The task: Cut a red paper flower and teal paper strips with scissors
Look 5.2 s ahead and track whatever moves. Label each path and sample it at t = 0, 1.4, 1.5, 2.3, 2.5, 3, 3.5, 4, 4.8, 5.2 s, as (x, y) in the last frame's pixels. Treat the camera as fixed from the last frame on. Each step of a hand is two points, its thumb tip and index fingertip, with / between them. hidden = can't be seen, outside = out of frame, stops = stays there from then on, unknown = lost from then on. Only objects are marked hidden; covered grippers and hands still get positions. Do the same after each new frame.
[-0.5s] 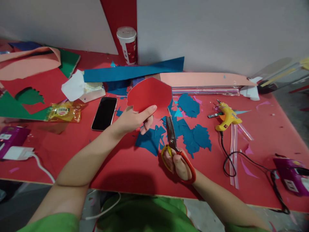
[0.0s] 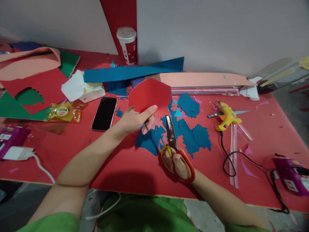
red paper flower cutout: (150, 97) (150, 98) (151, 98) (159, 109) (160, 109) (159, 114) (160, 119) stops
red and yellow scissors: (173, 145) (169, 144) (170, 143) (174, 138) (174, 138) (175, 140) (175, 143) stops
left hand: (158, 106)/(150, 129) (159, 106)/(152, 129) (160, 106)/(153, 130) (166, 116)/(159, 138) (168, 116)/(160, 139) (165, 120)/(165, 142) (165, 124)/(168, 144) (166, 125)/(169, 146) (167, 124)/(169, 146) (166, 120)/(169, 143)
right hand: (174, 154)/(171, 163) (181, 158)/(155, 151) (182, 158)/(157, 151) (185, 152)/(159, 147) (185, 153)/(159, 147) (186, 148)/(161, 148) (180, 147)/(166, 156) (179, 148)/(167, 156) (181, 149)/(165, 156) (186, 150)/(162, 153)

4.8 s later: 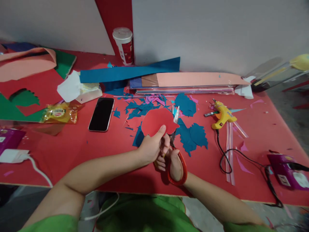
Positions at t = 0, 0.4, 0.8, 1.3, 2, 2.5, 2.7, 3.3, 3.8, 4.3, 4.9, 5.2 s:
red paper flower cutout: (158, 121) (157, 119) (157, 118) (157, 117) (157, 117) (157, 117) (157, 116) (156, 115) (151, 112) (153, 112) (166, 130) (166, 127)
red and yellow scissors: (172, 144) (172, 142) (172, 141) (173, 140) (173, 139) (174, 139) (174, 139) (174, 138) (184, 128) (165, 132) stops
left hand: (163, 123)/(166, 145) (163, 120)/(165, 142) (164, 120)/(164, 143) (163, 119)/(164, 143) (162, 121)/(164, 143) (164, 118)/(165, 143) (163, 116)/(164, 143) (163, 116)/(163, 142) (159, 112)/(157, 135) (160, 114)/(158, 135) (170, 136)/(158, 144) (161, 123)/(153, 128)
right hand: (177, 148)/(163, 155) (182, 149)/(159, 153) (175, 148)/(160, 153) (174, 148)/(162, 155) (177, 148)/(165, 153) (177, 148)/(165, 154) (176, 148)/(166, 153) (176, 146)/(168, 154) (173, 131)/(179, 142) (170, 133)/(171, 133) (176, 131)/(175, 134) (170, 134)/(171, 137)

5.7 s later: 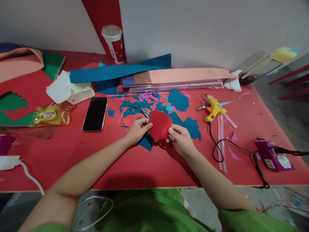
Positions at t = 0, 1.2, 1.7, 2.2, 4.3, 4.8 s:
red paper flower cutout: (160, 124) (141, 129) (142, 127) (142, 127) (126, 152) (121, 142)
red and yellow scissors: (147, 116) (147, 116) (147, 116) (147, 116) (181, 112) (157, 115)
teal paper flower cutout: (192, 127) (189, 89) (175, 95) (179, 93) (179, 99) (179, 99)
angular teal paper offcut: (146, 142) (146, 142) (146, 142) (146, 142) (139, 125) (134, 114)
left hand: (155, 124)/(149, 128) (148, 117)/(144, 123) (149, 117)/(147, 124) (150, 116)/(147, 124) (136, 135)/(139, 134) (133, 124)/(135, 125)
right hand: (168, 128)/(165, 131) (193, 99)/(193, 92) (179, 105)/(177, 100) (183, 96)/(180, 99) (179, 120)/(183, 115) (156, 123)/(158, 119)

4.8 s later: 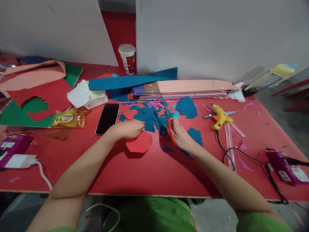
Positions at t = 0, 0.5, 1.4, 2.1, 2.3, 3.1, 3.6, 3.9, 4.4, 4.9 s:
red and yellow scissors: (168, 121) (157, 116) (168, 127) (167, 126) (167, 127) (176, 139) stops
long folded teal paper strip: (134, 80) (134, 80) (134, 80) (146, 77) (148, 85) (159, 121) (154, 129) (156, 129) (156, 130) (159, 129)
angular teal paper offcut: (146, 119) (143, 119) (135, 119) stops
right hand: (166, 128)/(168, 125) (159, 121)/(159, 117) (171, 132)/(172, 128) (170, 132)/(171, 128) (171, 131)/(171, 127) (166, 121)/(166, 108) (161, 117)/(161, 109) (159, 119)/(162, 111) (160, 120)/(162, 112) (164, 121)/(161, 121)

